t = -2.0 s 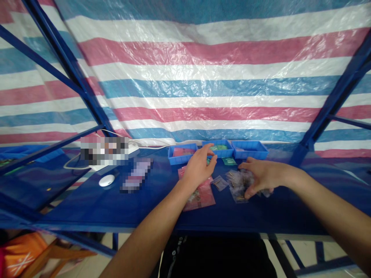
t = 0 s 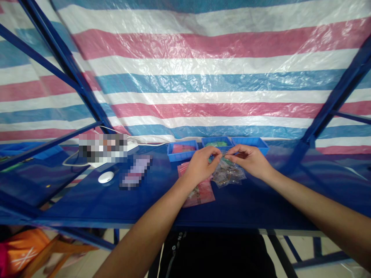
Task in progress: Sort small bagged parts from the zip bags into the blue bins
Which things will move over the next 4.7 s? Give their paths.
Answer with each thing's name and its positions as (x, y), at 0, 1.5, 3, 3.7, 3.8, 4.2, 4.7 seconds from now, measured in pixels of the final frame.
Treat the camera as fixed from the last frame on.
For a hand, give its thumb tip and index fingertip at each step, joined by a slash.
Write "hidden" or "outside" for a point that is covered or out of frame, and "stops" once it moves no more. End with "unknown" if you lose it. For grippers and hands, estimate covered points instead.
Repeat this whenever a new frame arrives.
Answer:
left hand: (221, 156)/(223, 157) (224, 156)/(225, 154) (223, 154)/(225, 154) (223, 156)/(225, 154) (228, 160)/(229, 158) (224, 157)/(228, 154) (223, 158)/(223, 150)
right hand: (228, 158)/(229, 157) (229, 158)/(229, 153) (228, 156)/(228, 149) (232, 152)/(236, 151) (228, 157)/(231, 156) (227, 157)/(226, 153) (228, 156)/(227, 153)

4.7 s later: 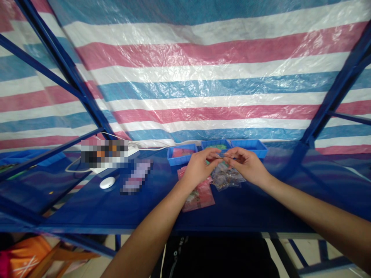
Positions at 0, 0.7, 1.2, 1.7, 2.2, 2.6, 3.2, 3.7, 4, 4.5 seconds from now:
small clear parts bag: (223, 155) (225, 142) (238, 147) stops
small clear parts bag: hidden hidden hidden hidden (220, 173) (221, 166) (222, 160) (223, 161) (227, 162) (222, 159)
left hand: (222, 161)/(222, 153) (212, 152)/(209, 143) (213, 157)/(214, 146) (212, 158)/(216, 150) (212, 159)/(216, 150) (220, 162)/(221, 155) (220, 162)/(221, 155) (221, 164)/(222, 155) (222, 166)/(225, 156) (219, 166)/(223, 156)
right hand: (226, 159)/(226, 156) (229, 158)/(225, 146) (234, 157)/(236, 146) (228, 175)/(222, 162) (224, 179)/(218, 175) (226, 165)/(224, 164) (224, 166)/(224, 158) stops

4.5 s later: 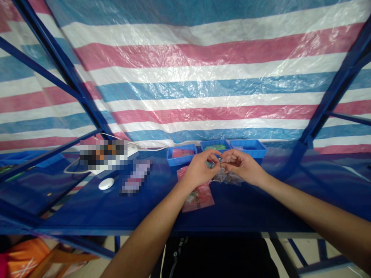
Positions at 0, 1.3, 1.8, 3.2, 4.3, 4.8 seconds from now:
left hand: (218, 166)/(222, 156) (217, 160)/(221, 160) (225, 165)/(223, 160) (216, 159)/(221, 158) (218, 159)/(220, 159) (221, 163)/(222, 157)
right hand: (223, 167)/(222, 159) (228, 160)/(226, 160) (229, 158)/(225, 162) (227, 159)/(226, 159) (226, 159)/(223, 154) (224, 163)/(221, 155)

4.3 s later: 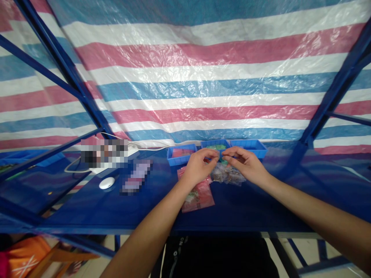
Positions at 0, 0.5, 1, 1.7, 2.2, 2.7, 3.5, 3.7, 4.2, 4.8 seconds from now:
small clear parts bag: (221, 160) (222, 160) (221, 162) (224, 156) (238, 149) (238, 148) (239, 148) (239, 148) hidden hidden
small clear parts bag: hidden hidden hidden hidden hidden hidden (217, 173) (219, 167) (221, 156) (223, 160)
left hand: (218, 159)/(221, 159) (221, 162)/(222, 157) (218, 164)/(221, 156) (212, 159)/(221, 156) (216, 160)/(221, 159) (217, 162)/(221, 163) (214, 161)/(218, 150) (217, 161)/(218, 152) (220, 162)/(222, 153) (220, 165)/(224, 154)
right hand: (226, 159)/(223, 154) (224, 163)/(222, 155) (225, 163)/(224, 159) (230, 158)/(224, 155) (238, 151)/(237, 146) (235, 154)/(234, 146) (222, 177)/(217, 176) (223, 167)/(221, 166) (225, 163)/(229, 157) (224, 166)/(224, 153)

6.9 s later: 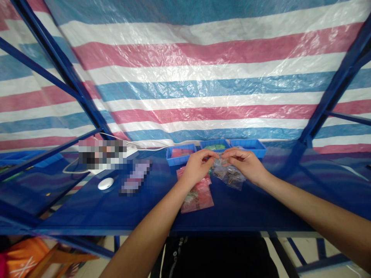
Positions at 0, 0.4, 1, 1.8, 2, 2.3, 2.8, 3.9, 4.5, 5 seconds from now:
left hand: (215, 159)/(219, 159) (224, 163)/(221, 159) (221, 160)/(222, 160) (219, 162)/(223, 160) (223, 165)/(223, 160) (220, 164)/(222, 160) (221, 161)/(223, 158) (216, 161)/(222, 161) (218, 160)/(224, 159) (215, 157)/(221, 156)

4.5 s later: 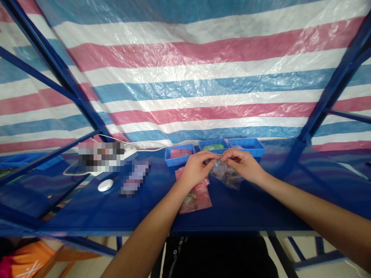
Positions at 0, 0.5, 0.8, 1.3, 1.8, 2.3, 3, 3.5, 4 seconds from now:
small clear parts bag: (219, 165) (219, 161) (218, 163) (232, 147) (238, 148) (233, 149) hidden hidden hidden
left hand: (215, 161)/(221, 160) (212, 158)/(219, 157) (217, 161)/(216, 159) (212, 161)/(217, 160) (213, 166)/(216, 166) (209, 163)/(213, 163) (220, 169)/(220, 158) (218, 161)/(220, 162) (218, 161)/(221, 159)
right hand: (225, 161)/(222, 161) (226, 156)/(221, 156) (222, 160)/(223, 158) (236, 147)/(232, 145) (237, 148)/(236, 147) (218, 185)/(210, 176) (223, 163)/(221, 161) (221, 165)/(221, 158) (221, 165)/(221, 158)

